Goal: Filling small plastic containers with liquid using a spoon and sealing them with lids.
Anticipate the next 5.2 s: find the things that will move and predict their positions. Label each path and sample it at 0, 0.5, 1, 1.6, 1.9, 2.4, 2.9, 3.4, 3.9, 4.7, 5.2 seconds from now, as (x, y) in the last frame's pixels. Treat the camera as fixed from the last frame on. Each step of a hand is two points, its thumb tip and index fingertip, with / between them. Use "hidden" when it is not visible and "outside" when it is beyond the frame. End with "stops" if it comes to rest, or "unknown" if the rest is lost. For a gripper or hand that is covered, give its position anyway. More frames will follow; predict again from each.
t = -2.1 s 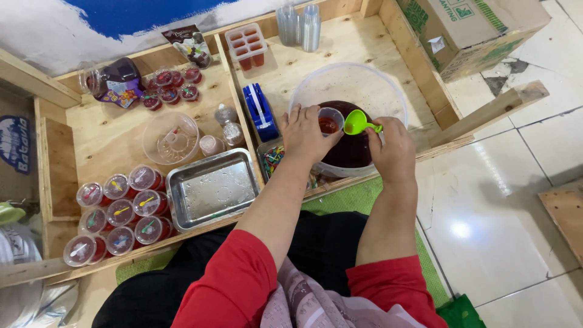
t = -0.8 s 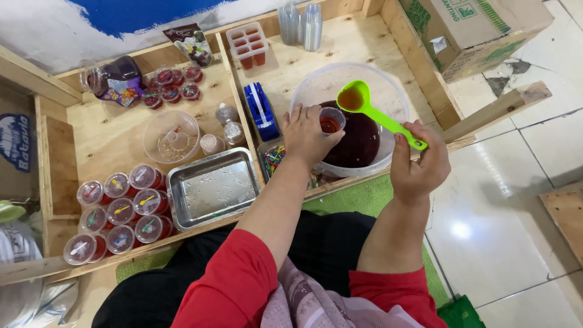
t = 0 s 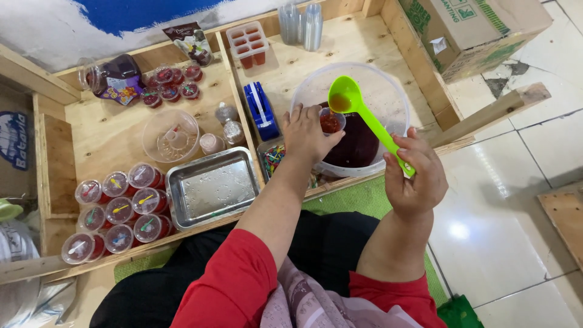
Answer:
small clear plastic cup: (332, 121) (332, 122) (333, 122) (333, 124) (333, 124) (333, 122) (332, 121) (333, 121) (331, 120) (323, 119) (322, 133)
green plastic ladle: (369, 119) (360, 121) (370, 118) (366, 131) (368, 129) (381, 114) (372, 120) (361, 119) (356, 111) (357, 135) (370, 130)
left hand: (344, 129)/(318, 110) (347, 128)/(320, 110) (346, 131)/(320, 110) (344, 132)/(320, 112) (343, 133)/(321, 112) (345, 133)/(321, 110) (344, 132)/(319, 109) (345, 130)/(320, 109) (345, 129)/(319, 108) (336, 131)/(312, 106) (334, 154)/(310, 116)
right hand: (385, 151)/(398, 152) (366, 155)/(375, 154) (372, 126)/(379, 123) (367, 132)/(375, 126) (373, 128)/(384, 123) (395, 128)/(410, 126) (387, 146)/(403, 145) (370, 147)/(381, 146) (377, 142)/(381, 146) (365, 126)/(373, 123) (369, 120)/(374, 116)

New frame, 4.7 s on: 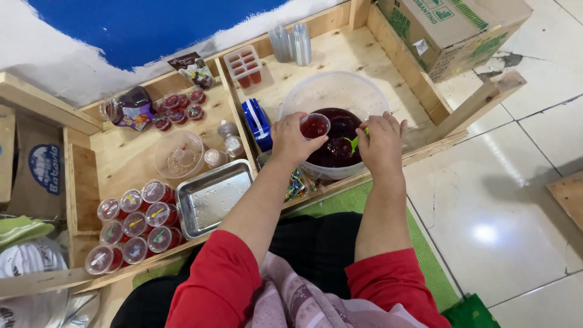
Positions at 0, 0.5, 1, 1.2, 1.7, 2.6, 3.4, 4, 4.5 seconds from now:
small clear plastic cup: (314, 127) (310, 137) (274, 191) (262, 208) (238, 233) (230, 208) (230, 205) (226, 209) (226, 209)
green plastic ladle: (354, 142) (366, 135) (377, 127) stops
left hand: (327, 137)/(304, 115) (323, 157)/(300, 124) (283, 212)/(260, 181) (267, 227)/(244, 199) (237, 252)/(216, 226) (225, 215)/(209, 196) (216, 210)/(209, 199) (170, 201)/(171, 191) (176, 200)/(177, 191)
right hand: (356, 131)/(362, 129) (356, 125)/(360, 120) (296, 177)/(289, 168) (279, 202)/(271, 191) (243, 235)/(235, 225) (239, 197)/(235, 193) (244, 189)/(238, 189) (182, 180)/(179, 172) (182, 167)/(182, 163)

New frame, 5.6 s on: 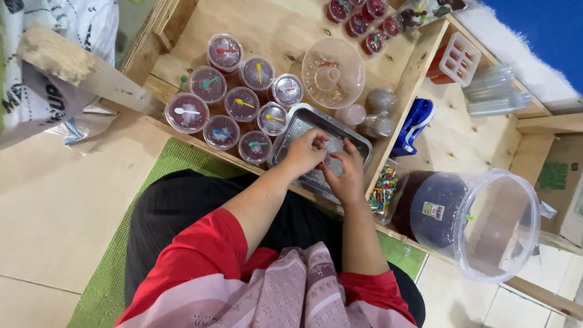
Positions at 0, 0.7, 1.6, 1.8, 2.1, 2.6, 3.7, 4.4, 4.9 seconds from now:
small clear round lid: (332, 149) (322, 158) (317, 162) (315, 162) (313, 160) (316, 165) (321, 164) stops
left hand: (323, 154)/(328, 142) (319, 136)/(319, 126) (317, 136)/(318, 126) (317, 136)/(317, 126) (316, 138)/(315, 128) (317, 144)/(317, 134) (312, 168)/(320, 149) stops
right hand: (321, 163)/(332, 154) (316, 174)/(325, 148) (311, 174)/(315, 152) (310, 173)/(315, 151) (310, 170)/(315, 155) (319, 178)/(313, 160) (315, 176)/(325, 147) (318, 178)/(322, 149) (314, 176)/(324, 148)

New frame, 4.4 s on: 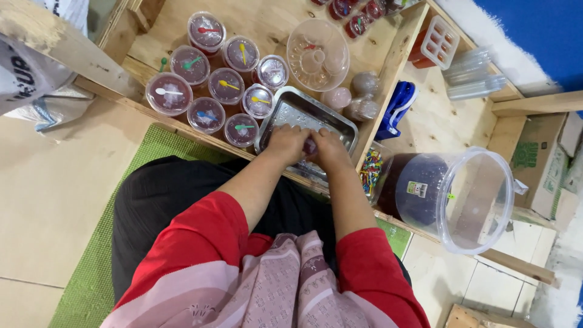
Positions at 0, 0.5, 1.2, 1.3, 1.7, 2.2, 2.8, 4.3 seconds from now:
small clear plastic cup: (311, 146) (313, 149) (329, 154) (329, 154) (334, 155) (338, 158) (329, 157) (329, 152)
small clear round lid: (311, 145) (313, 148) (329, 152) (330, 152) (335, 154) (339, 156) (330, 155) (329, 151)
left hand: (303, 154)/(308, 133) (303, 152)/(307, 134) (312, 160)/(321, 135) (314, 160)/(321, 134) (314, 148)/(320, 135) (322, 144)/(321, 138) (312, 163)/(316, 133) (313, 158)/(317, 135)
right hand: (308, 163)/(311, 134) (303, 161)/(313, 132) (315, 158)/(329, 138) (315, 158)/(328, 138) (317, 159)/(327, 139) (319, 160)/(330, 140) (317, 162)/(329, 140) (311, 158)/(328, 137)

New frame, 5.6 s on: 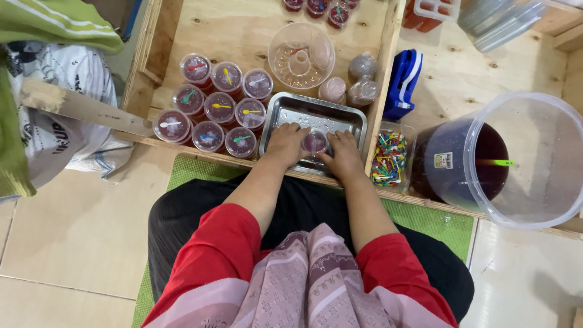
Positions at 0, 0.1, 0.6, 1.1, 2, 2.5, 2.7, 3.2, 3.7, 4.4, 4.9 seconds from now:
tiny red plastic spoon: hidden hidden hidden hidden hidden hidden hidden hidden (358, 170) (344, 163) (391, 160)
left hand: (310, 153)/(308, 130) (309, 153)/(308, 131) (309, 153)/(309, 129) (344, 203)/(347, 180) (360, 220)/(369, 193) (358, 218)/(367, 192) (358, 215)/(366, 189) (356, 208)/(362, 187) (344, 182)/(346, 165) (346, 169)/(346, 158) (384, 167)/(387, 159)
right hand: (318, 157)/(328, 134) (319, 157)/(328, 134) (319, 156)/(329, 132) (384, 195)/(388, 179) (380, 176)/(379, 170) (378, 176)/(378, 170) (379, 173)/(379, 169) (387, 168)/(386, 164) (361, 172)/(354, 167) (347, 172)/(346, 164) (397, 162)/(397, 157)

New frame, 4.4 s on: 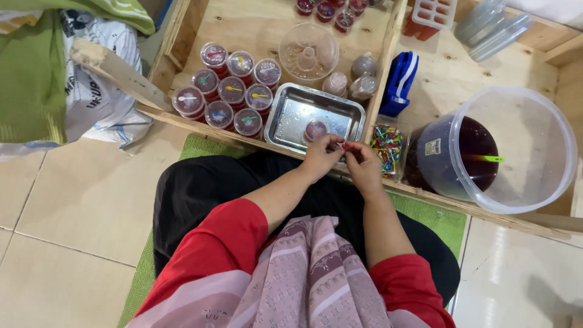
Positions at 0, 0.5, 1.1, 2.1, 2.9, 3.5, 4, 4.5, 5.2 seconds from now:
tiny red plastic spoon: (343, 146) (387, 143) (337, 154) (321, 157) (312, 126) stops
left hand: (344, 152)/(345, 142) (381, 151)/(383, 143) (334, 153)/(335, 151) (320, 156)/(320, 155) (299, 133)/(301, 121) (304, 135)/(306, 119) (307, 135)/(308, 117) (304, 128)/(305, 113) (300, 124)/(302, 108)
right hand: (344, 153)/(344, 145) (393, 144)/(392, 138) (337, 160)/(338, 155) (322, 159)/(320, 155) (318, 131)/(315, 126) (316, 129)/(311, 124) (326, 125)/(321, 120) (326, 127)/(326, 117) (328, 123)/(329, 114)

